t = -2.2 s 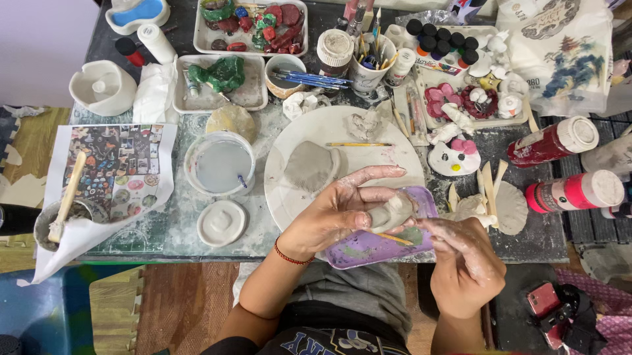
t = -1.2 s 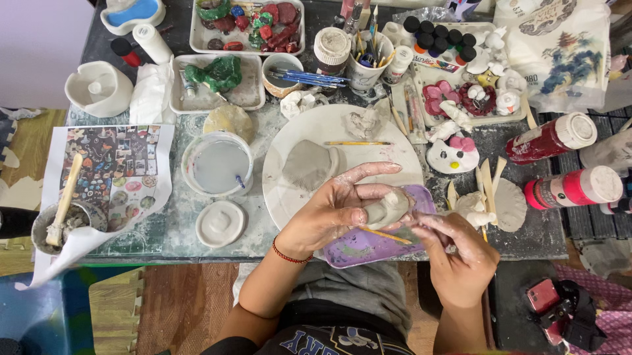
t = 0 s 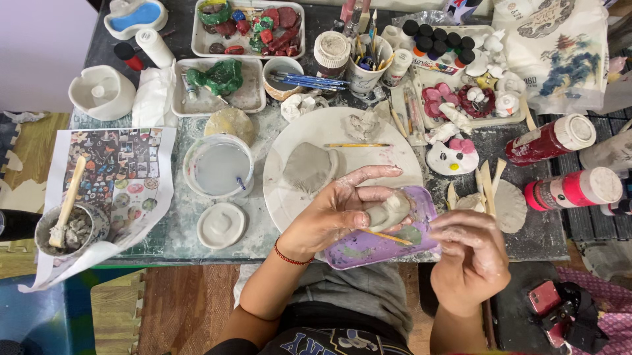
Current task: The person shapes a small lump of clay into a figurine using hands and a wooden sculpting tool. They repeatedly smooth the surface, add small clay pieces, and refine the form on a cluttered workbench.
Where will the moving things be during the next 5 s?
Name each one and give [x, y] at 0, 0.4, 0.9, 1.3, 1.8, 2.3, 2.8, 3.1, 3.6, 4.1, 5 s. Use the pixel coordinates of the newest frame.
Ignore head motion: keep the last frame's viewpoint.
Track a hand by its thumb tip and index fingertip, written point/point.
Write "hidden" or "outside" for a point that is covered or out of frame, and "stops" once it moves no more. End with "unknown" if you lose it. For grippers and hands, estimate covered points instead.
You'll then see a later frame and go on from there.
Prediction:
gray clay figurine: [389, 212] [391, 212] [393, 213] [396, 215] [399, 217] [397, 215] [397, 216] [398, 217] [398, 223] [387, 235] [385, 203]
left hand: [364, 222]/[396, 171] [371, 224]/[396, 171] [377, 227]/[397, 171] [381, 231]/[397, 173] [383, 238]/[402, 176] [382, 235]/[394, 169] [381, 238]/[395, 170] [379, 239]/[397, 172] [378, 243]/[405, 177] [369, 232]/[411, 193] [352, 202]/[393, 180]
right hand: [446, 228]/[444, 232] [447, 234]/[453, 227] [459, 231]/[454, 226] [463, 232]/[466, 230] [427, 228]/[440, 225] [417, 220]/[438, 222] [407, 219]/[424, 221] [411, 226]/[427, 223] [405, 233]/[416, 225] [409, 245]/[419, 226] [390, 222]/[411, 181]

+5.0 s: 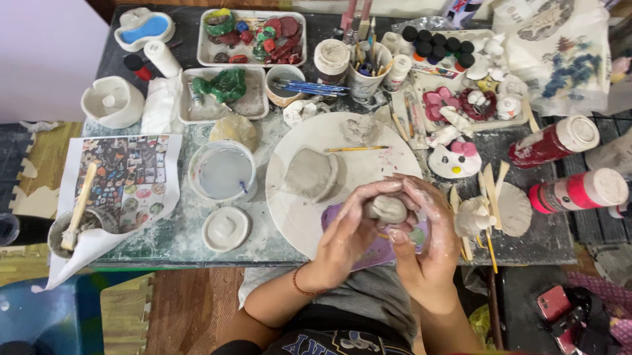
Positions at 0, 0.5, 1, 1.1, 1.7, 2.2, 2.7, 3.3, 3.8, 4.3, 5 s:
gray clay figurine: [387, 209] [389, 209] [388, 211] [389, 211] [389, 210] [394, 218] [398, 224] [370, 189] [374, 198] [390, 210] [390, 216]
wooden sculpting tool: [383, 236] [383, 236] [383, 236] [383, 236] [383, 236] [383, 236] [386, 238] [389, 240] [443, 228] [417, 232] [401, 239]
left hand: [355, 207]/[395, 187] [358, 216]/[399, 198] [372, 220]/[400, 199] [373, 219]/[400, 198] [381, 217]/[400, 201] [378, 222]/[401, 207] [374, 218]/[408, 218] [386, 213]/[378, 168] [390, 213]/[388, 169] [383, 240]/[410, 189] [369, 208]/[403, 199]
right hand: [392, 227]/[412, 187] [378, 221]/[397, 217] [384, 228]/[399, 216] [385, 223]/[397, 220] [393, 231]/[403, 233] [396, 229]/[424, 225] [405, 234]/[431, 218] [381, 247]/[387, 233] [444, 240]/[457, 232] [420, 242]/[440, 236] [397, 238]/[412, 239]

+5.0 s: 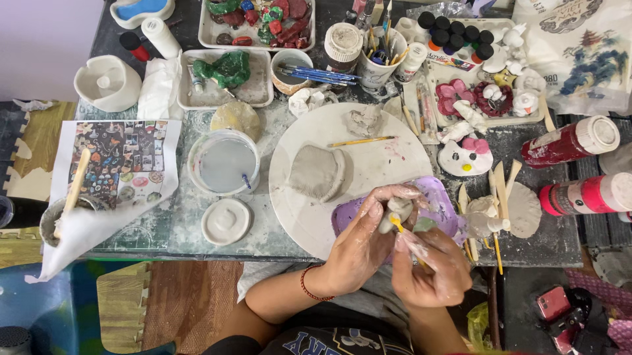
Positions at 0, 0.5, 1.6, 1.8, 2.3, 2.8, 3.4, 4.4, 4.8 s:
gray clay figurine: [396, 213] [395, 214] [391, 208] [389, 208] [377, 203] [366, 204] [352, 220] [342, 215] [344, 217]
wooden sculpting tool: [407, 238] [412, 237] [413, 237] [405, 237] [402, 225] [406, 226] [435, 218] [406, 234] [409, 221]
left hand: [374, 204]/[410, 195] [376, 207]/[406, 199] [373, 199]/[401, 198] [370, 199]/[398, 190] [361, 194]/[397, 171] [341, 187]/[385, 175] [349, 183]/[364, 188] [349, 184]/[355, 191] [352, 186]/[355, 192]
right hand: [402, 235]/[418, 237] [408, 232]/[421, 237] [409, 234]/[425, 235] [403, 232]/[415, 235] [397, 220]/[410, 223] [406, 235]/[421, 226] [461, 207]/[448, 206] [401, 237]/[413, 225] [409, 218]/[419, 213]

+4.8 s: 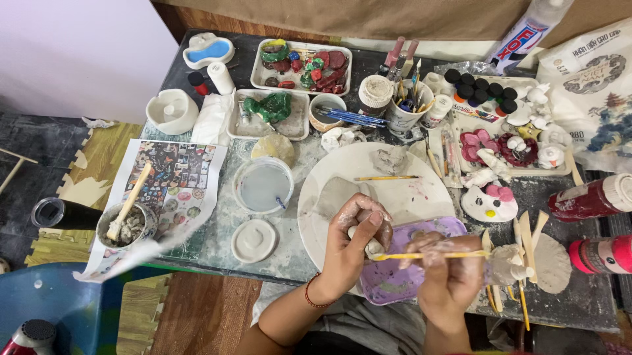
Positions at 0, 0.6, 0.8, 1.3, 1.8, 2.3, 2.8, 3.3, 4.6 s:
gray clay figurine: [368, 244] [369, 244] [368, 245] [364, 243] [362, 244] [359, 246] [359, 247] [361, 247] [391, 244]
wooden sculpting tool: [431, 255] [433, 269] [437, 270] [432, 268] [435, 281] [438, 280] [439, 293] [443, 282] [444, 253]
left hand: [378, 215]/[381, 221] [379, 216]/[384, 222] [377, 215]/[382, 222] [369, 215]/[373, 219] [369, 219]/[371, 222] [368, 222]/[372, 222] [369, 224]/[374, 220] [374, 224]/[378, 220] [374, 226]/[396, 213]
right hand: [431, 252]/[441, 248] [433, 267]/[443, 263] [445, 273]/[455, 262] [439, 266]/[450, 259] [437, 279]/[452, 271] [444, 281]/[459, 272] [437, 292]/[452, 281] [450, 279]/[462, 271] [385, 267]/[437, 258]

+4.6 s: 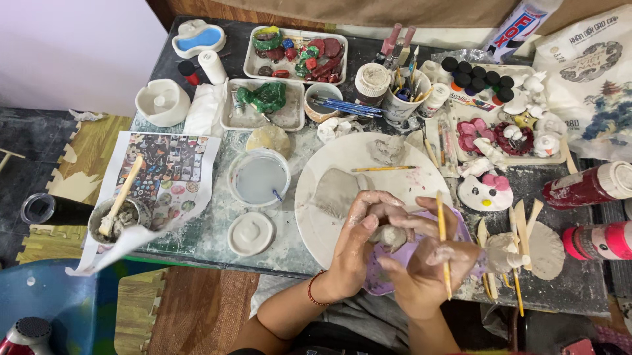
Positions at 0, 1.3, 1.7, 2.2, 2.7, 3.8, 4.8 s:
gray clay figurine: [389, 236] [398, 235] [397, 211] [406, 217] [412, 234] [418, 246] [422, 246]
wooden sculpting tool: [443, 245] [461, 249] [422, 259] [441, 267] stops
left hand: [371, 218]/[394, 204] [375, 208]/[411, 194] [386, 224]/[406, 173] [397, 238]/[418, 197] [383, 218]/[423, 206] [403, 261]/[416, 210] [412, 254]/[424, 209]
right hand: [383, 260]/[435, 249] [427, 249]/[455, 246] [401, 272]/[423, 236] [436, 272]/[440, 262] [444, 249]/[454, 250] [416, 258]/[427, 256] [477, 298]/[499, 269]

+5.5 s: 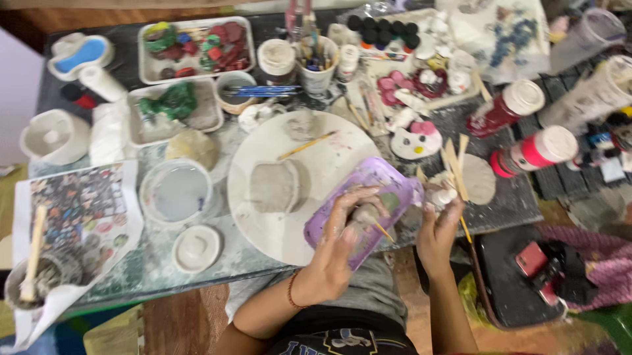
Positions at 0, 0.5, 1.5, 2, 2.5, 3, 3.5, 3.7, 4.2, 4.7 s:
gray clay figurine: [363, 219] [373, 214] [376, 218] [374, 219] [377, 215] [367, 208] [357, 217] [357, 217] [337, 214] [332, 218]
small clear spray bottle: [438, 194] [442, 245] [488, 265] [493, 269] [494, 276] [487, 237] [413, 202] stops
left hand: [354, 230]/[372, 193] [383, 239]/[380, 180] [378, 239]/[387, 185] [376, 242]/[386, 184] [379, 233]/[384, 180] [377, 230]/[374, 173] [326, 198]/[374, 176] [337, 195]/[371, 176] [314, 199]/[343, 171] [282, 219]/[340, 169]
right hand: [428, 207]/[444, 188] [414, 248]/[436, 230] [459, 246]/[510, 255] [465, 247]/[516, 258] [466, 249]/[510, 266] [467, 225]/[524, 222] [431, 218]/[475, 214] [362, 264]/[378, 233] [343, 255]/[353, 210] [330, 245]/[342, 216]

